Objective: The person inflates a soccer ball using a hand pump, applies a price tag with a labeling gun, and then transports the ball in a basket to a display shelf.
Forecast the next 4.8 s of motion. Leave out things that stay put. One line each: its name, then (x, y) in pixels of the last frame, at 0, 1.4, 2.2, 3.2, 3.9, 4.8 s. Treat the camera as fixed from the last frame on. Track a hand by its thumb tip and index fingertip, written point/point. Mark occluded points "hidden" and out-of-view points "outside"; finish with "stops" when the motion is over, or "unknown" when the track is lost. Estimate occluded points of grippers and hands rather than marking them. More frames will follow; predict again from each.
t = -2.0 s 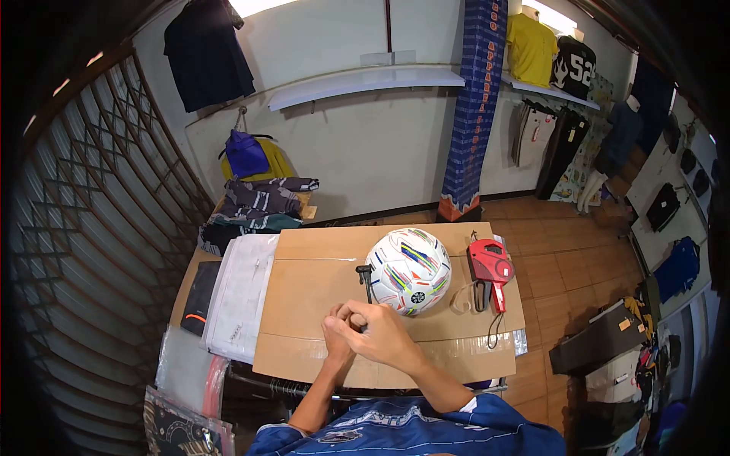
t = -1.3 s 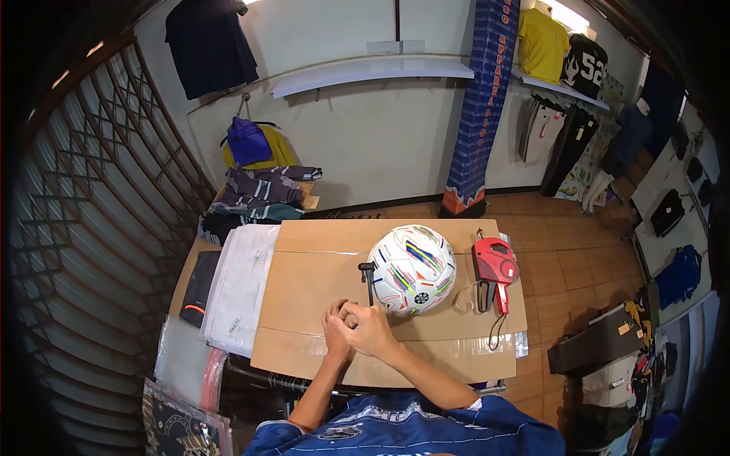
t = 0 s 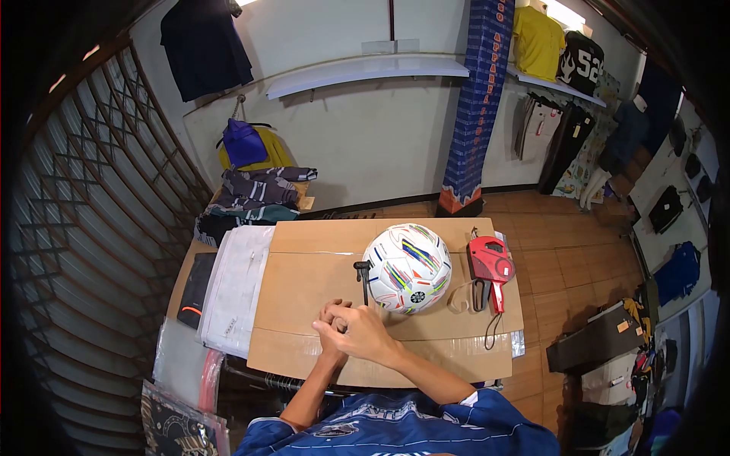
yellow and black hand pump: (341, 326) (357, 335) (354, 335) (351, 336) (348, 329) (356, 324)
right hand: (317, 323)/(332, 324) (322, 328)/(334, 329) (329, 334)/(343, 334) (325, 340)/(339, 339) (329, 325)/(339, 328) (330, 317)/(341, 326)

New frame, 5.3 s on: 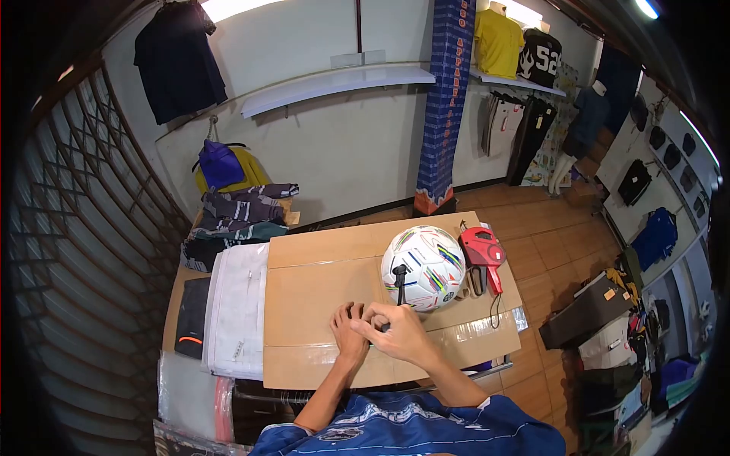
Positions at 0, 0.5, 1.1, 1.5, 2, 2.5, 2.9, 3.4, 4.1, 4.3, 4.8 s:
yellow and black hand pump: (380, 326) (375, 321) (376, 328) (373, 320) (366, 325) (371, 324) (365, 329) (382, 335) (364, 328) (387, 339) (368, 323)

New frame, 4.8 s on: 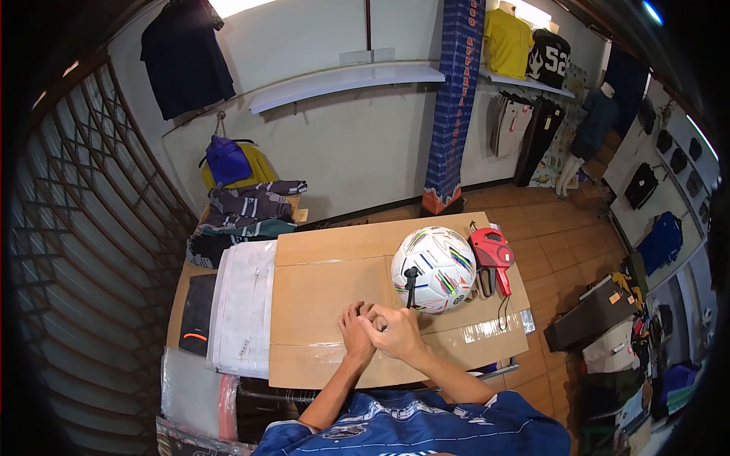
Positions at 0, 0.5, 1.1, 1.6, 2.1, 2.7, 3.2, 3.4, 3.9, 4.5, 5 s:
yellow and black hand pump: (378, 324) (386, 343) (373, 329) (399, 335) (381, 327) (392, 335) (378, 324) (379, 323) (390, 326) (380, 324) (391, 320)
right hand: (361, 318)/(371, 323) (358, 352)/(376, 342) (357, 325)/(368, 328) (376, 334)/(389, 337) (364, 323)/(375, 328) (373, 327)/(384, 330) (361, 322)/(371, 326) (363, 320)/(372, 325) (374, 317)/(385, 322) (372, 328)/(381, 330) (383, 318)/(393, 320)

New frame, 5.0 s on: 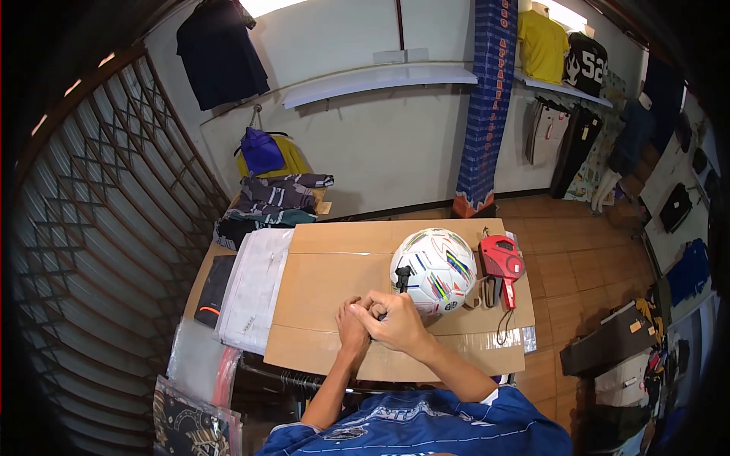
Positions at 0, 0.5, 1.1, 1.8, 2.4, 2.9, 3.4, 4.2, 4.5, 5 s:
yellow and black hand pump: (376, 315) (364, 317) (369, 317) (378, 323) (364, 316) (377, 321) (359, 315) (364, 313) (359, 318) (372, 314)

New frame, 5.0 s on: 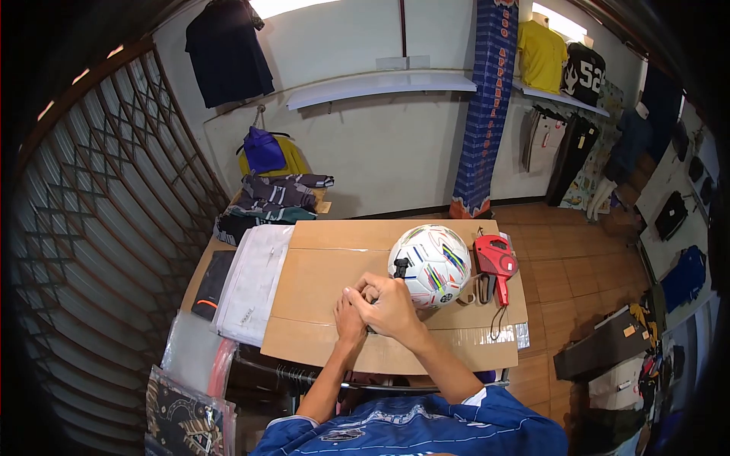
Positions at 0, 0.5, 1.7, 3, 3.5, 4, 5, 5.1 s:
white soccer ball with colorful stripes: (429, 267) (429, 267) (412, 269) stops
yellow and black hand pump: (370, 303) (362, 308) (362, 321) (340, 324) (278, 320) (251, 296) (243, 280) (243, 280)
left hand: (371, 301)/(363, 288) (376, 315)/(372, 298) (377, 273)/(374, 268) (368, 274)/(364, 276) (273, 263)/(273, 264) (267, 257)/(266, 255) (296, 276)/(279, 254) (320, 280)/(303, 256)
right hand: (348, 293)/(360, 297) (343, 296)/(355, 301) (402, 296)/(434, 239) (395, 300)/(421, 243) (400, 289)/(438, 239) (392, 289)/(434, 240) (451, 274)/(482, 255) (483, 271)/(510, 263)

